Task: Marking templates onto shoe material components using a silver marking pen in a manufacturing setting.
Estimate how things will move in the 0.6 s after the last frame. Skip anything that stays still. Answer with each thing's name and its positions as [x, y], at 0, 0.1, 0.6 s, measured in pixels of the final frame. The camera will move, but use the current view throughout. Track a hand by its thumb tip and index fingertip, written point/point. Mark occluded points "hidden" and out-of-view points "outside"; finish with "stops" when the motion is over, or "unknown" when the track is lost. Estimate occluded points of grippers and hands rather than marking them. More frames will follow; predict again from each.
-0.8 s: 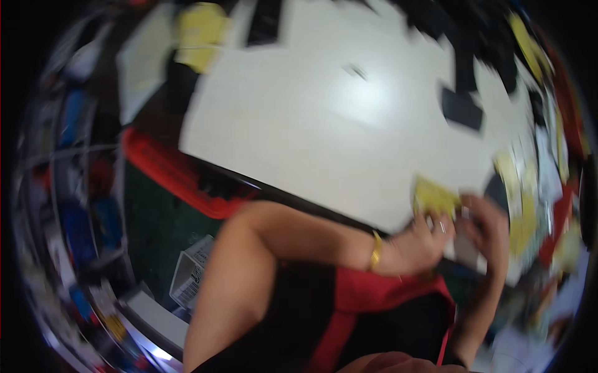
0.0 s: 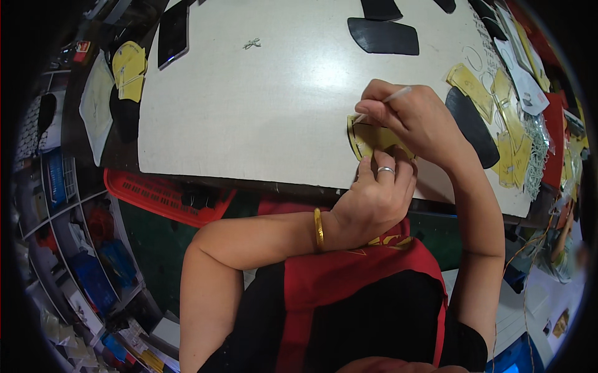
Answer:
silver marking pen: [384, 103] [403, 107] [451, 147]
right hand: [358, 109]/[370, 110] [379, 107]/[388, 110] [431, 134]/[434, 137]

